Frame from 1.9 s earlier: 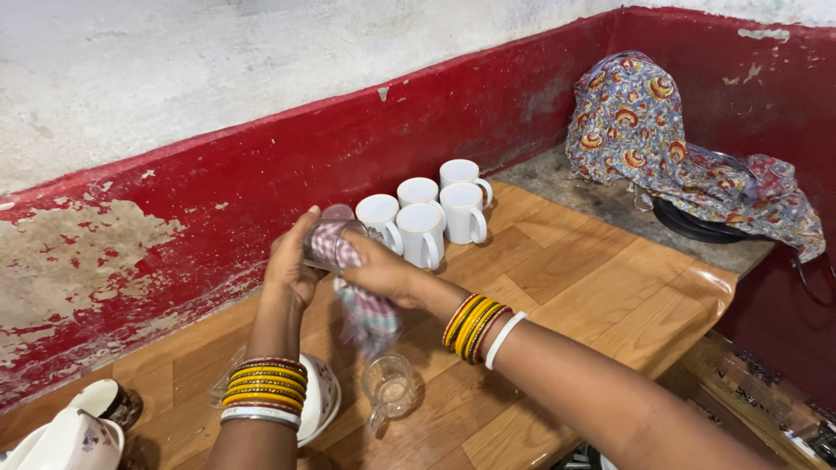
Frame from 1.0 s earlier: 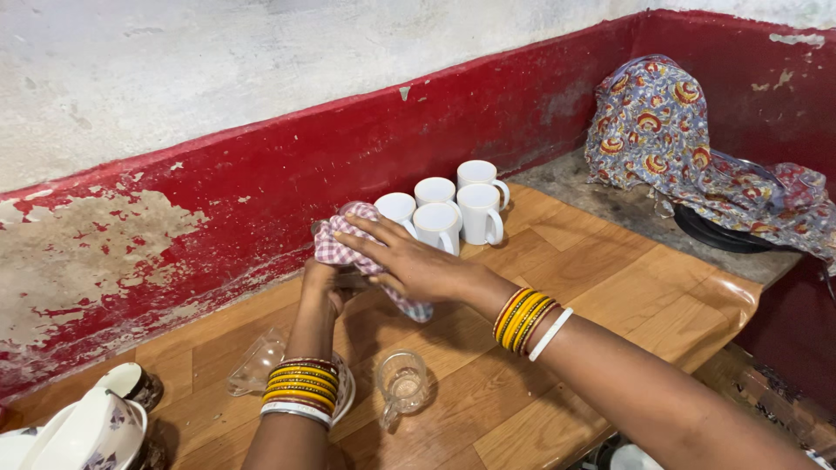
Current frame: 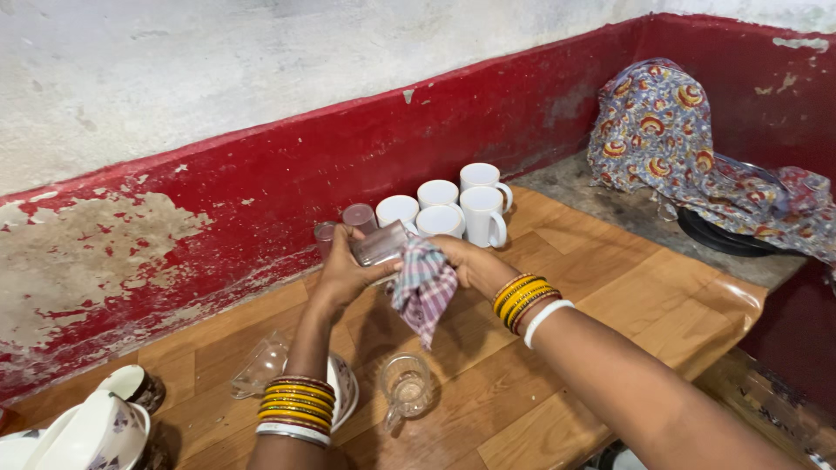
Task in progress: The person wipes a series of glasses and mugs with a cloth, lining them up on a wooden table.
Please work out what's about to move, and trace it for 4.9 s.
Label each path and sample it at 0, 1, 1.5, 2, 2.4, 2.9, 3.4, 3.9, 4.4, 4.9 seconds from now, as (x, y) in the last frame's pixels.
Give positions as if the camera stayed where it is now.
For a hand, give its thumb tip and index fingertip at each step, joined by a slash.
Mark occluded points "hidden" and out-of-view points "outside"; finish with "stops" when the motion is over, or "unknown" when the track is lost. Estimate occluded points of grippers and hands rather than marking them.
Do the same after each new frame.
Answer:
checkered cloth: (423, 285) (413, 289) (408, 281) (361, 240) (421, 309) (438, 336) stops
clear glass tumbler: (380, 244) (380, 255) (370, 267) (358, 273) (350, 278) (363, 278) (353, 259) (351, 264) (347, 271) (348, 274)
left hand: (399, 258)/(363, 233) (354, 241)/(368, 238) (348, 242)/(376, 241) (334, 261)/(366, 239) (311, 270)/(339, 276) (327, 289)/(362, 271) (316, 262)/(352, 249) (319, 264)/(352, 271) (315, 266)/(339, 275) (250, 283)/(279, 281)
right hand: (408, 247)/(403, 257) (402, 232)/(393, 228) (383, 235)/(377, 223) (358, 274)/(350, 253) (404, 260)/(403, 254) (393, 295)/(396, 262) (357, 280)/(354, 242) (358, 285)/(354, 251) (360, 278)/(349, 258) (291, 326)/(285, 300)

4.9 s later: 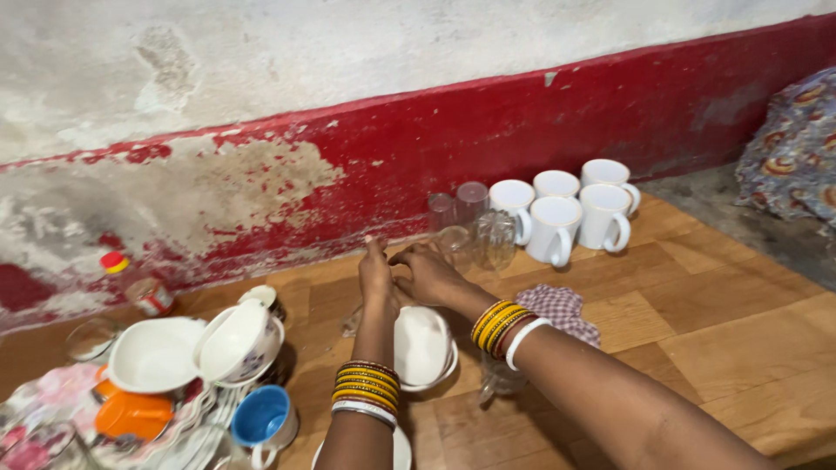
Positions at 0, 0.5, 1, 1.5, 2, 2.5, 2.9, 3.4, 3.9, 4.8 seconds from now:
checkered cloth: (556, 313) (556, 313) (556, 313) (541, 348) (527, 210) (526, 269) (523, 275) (504, 277) (524, 300) (525, 278)
flared glass teacup: (355, 321) (374, 313) (413, 258) (473, 233) (473, 237) (465, 249) (464, 244) (468, 255) (471, 245) (485, 239)
left hand: (366, 237)/(387, 242) (359, 284)/(366, 304) (415, 271)/(410, 262) (480, 228)/(469, 233) (458, 204)/(472, 218) (428, 237)/(440, 237) (431, 250)/(436, 244) (455, 216)/(468, 224) (449, 213)/(474, 221) (456, 211)/(476, 214)
right hand: (397, 284)/(395, 260) (385, 304)/(382, 299) (423, 255)/(426, 241) (533, 300)/(533, 282) (498, 241)/(491, 206) (525, 213)/(518, 210) (522, 228)/(511, 222) (493, 233)/(476, 238) (481, 256)/(471, 247) (490, 215)/(506, 203)

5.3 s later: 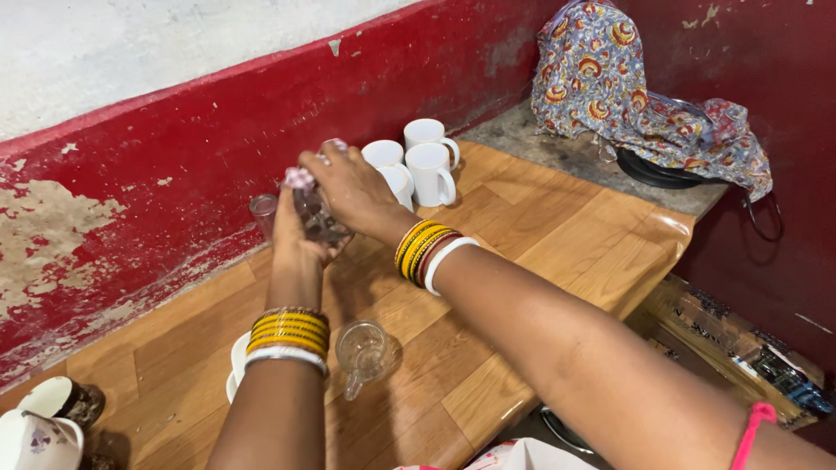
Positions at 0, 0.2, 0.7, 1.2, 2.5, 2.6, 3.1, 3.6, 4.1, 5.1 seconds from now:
checkered cloth: (306, 176) (364, 198) (329, 186) (350, 186) (345, 178) (324, 187) (377, 246) (332, 202) (314, 220) (382, 262)
flared glass teacup: (319, 215) (328, 200) (342, 229) (338, 219) (327, 216) (330, 219) (341, 231) (325, 234) (305, 239) (314, 233)
left hand: (283, 175)/(319, 184) (293, 181)/(310, 178) (306, 199)/(338, 203) (284, 214)/(318, 219) (337, 204)/(338, 208) (313, 201)/(334, 197) (299, 227)/(320, 226) (309, 200)/(330, 200) (282, 215)/(292, 211) (282, 214)/(301, 210)
right hand: (320, 189)/(296, 163) (355, 185)/(360, 167) (350, 199)/(324, 170) (367, 207)/(367, 190) (349, 189)/(373, 169) (321, 196)/(333, 172) (388, 197)/(375, 205) (325, 198)/(346, 181) (312, 211)/(317, 183) (347, 239)/(342, 238)

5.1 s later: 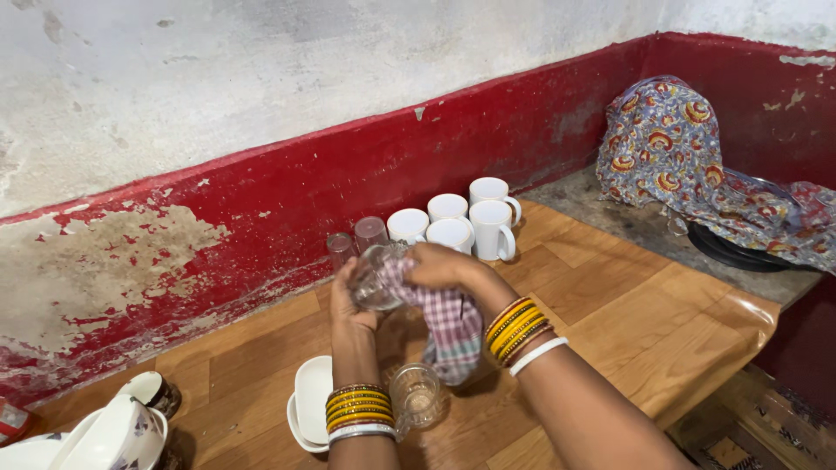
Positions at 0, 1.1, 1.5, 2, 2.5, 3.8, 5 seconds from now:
checkered cloth: (441, 313) (352, 252) (415, 310) (415, 404) stops
flared glass teacup: (379, 277) (355, 271) (354, 278) (334, 281) (328, 312) (312, 308) (301, 306)
left hand: (355, 257)/(370, 254) (331, 269)/(354, 247) (316, 284)/(345, 264) (295, 253)/(300, 272) (312, 289)/(302, 285) (289, 298)/(306, 308) (330, 278)/(346, 288)
right hand: (409, 286)/(403, 285) (371, 272)/(363, 239) (407, 264)/(409, 245) (339, 265)/(331, 242) (325, 314)/(323, 280) (317, 327)/(311, 302) (370, 345)/(371, 345)

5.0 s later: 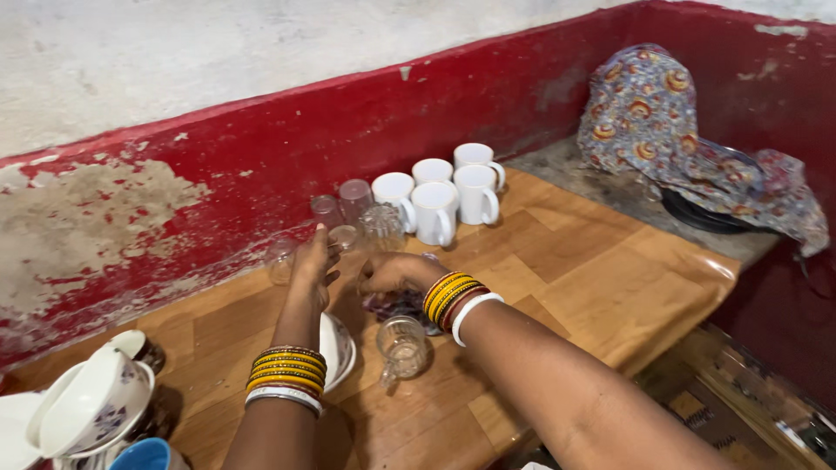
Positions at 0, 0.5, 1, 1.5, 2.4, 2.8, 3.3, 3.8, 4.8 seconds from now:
checkered cloth: (398, 305) (398, 305) (398, 305) (398, 305) (396, 250) (405, 263) (403, 242) (401, 224) (406, 223)
ribbed glass mug: (402, 347) (399, 352) (387, 310) (383, 281) (365, 231) (364, 243) (358, 230) (351, 242) (357, 228)
left hand: (320, 225)/(336, 238) (380, 263)/(390, 278) (405, 296)/(398, 273) (383, 274)/(386, 269) (329, 195)/(361, 223) (345, 223)/(351, 220) (334, 238)/(344, 225) (333, 220)/(336, 233) (340, 192)/(360, 208)
right hand: (360, 290)/(361, 291) (407, 334)/(393, 319) (391, 286)/(396, 273) (395, 244)/(398, 260) (369, 245)/(358, 212) (408, 215)/(391, 222) (390, 212)/(377, 213) (404, 193)/(392, 196) (361, 222)/(352, 222)

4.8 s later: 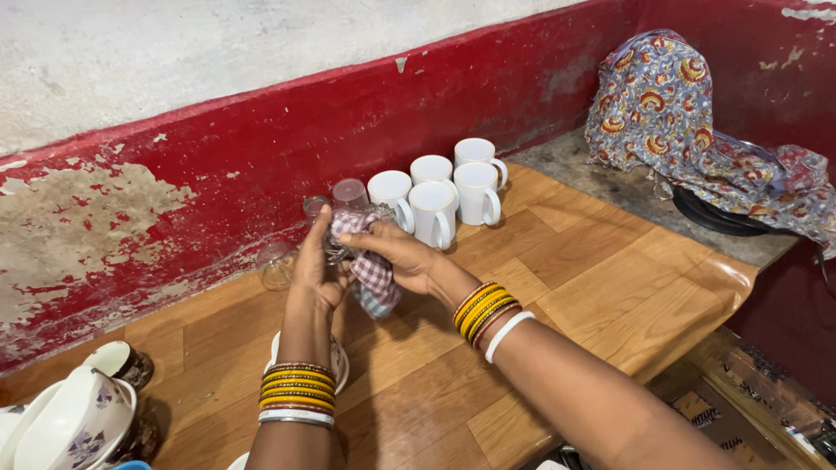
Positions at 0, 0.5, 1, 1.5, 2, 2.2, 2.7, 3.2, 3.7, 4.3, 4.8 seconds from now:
checkered cloth: (368, 264) (333, 277) (354, 262) (328, 221) (353, 240) (375, 269) (322, 214) (359, 226) (363, 209) (363, 267) (315, 230)
ribbed glass mug: (340, 244) (314, 243) (333, 245) (327, 253) (346, 260) (343, 271) (338, 252) (332, 231) (323, 249) (346, 234) (316, 257)
left hand: (323, 204)/(347, 218) (298, 212)/(322, 213) (319, 215)/(341, 218) (304, 220)/(325, 226) (331, 233)/(326, 232) (332, 235)/(323, 240) (301, 223)/(324, 210) (330, 203)/(320, 208) (281, 257)/(306, 240) (297, 237)/(314, 229) (277, 252)/(308, 238)
right hand: (343, 238)/(336, 236) (325, 286)/(314, 244) (368, 266)/(348, 245) (357, 256)/(336, 205) (357, 249)/(362, 211) (348, 256)/(362, 241) (353, 246)/(345, 212) (361, 226)/(357, 195) (369, 222)/(380, 172) (367, 230)/(344, 233) (343, 244)/(326, 220)

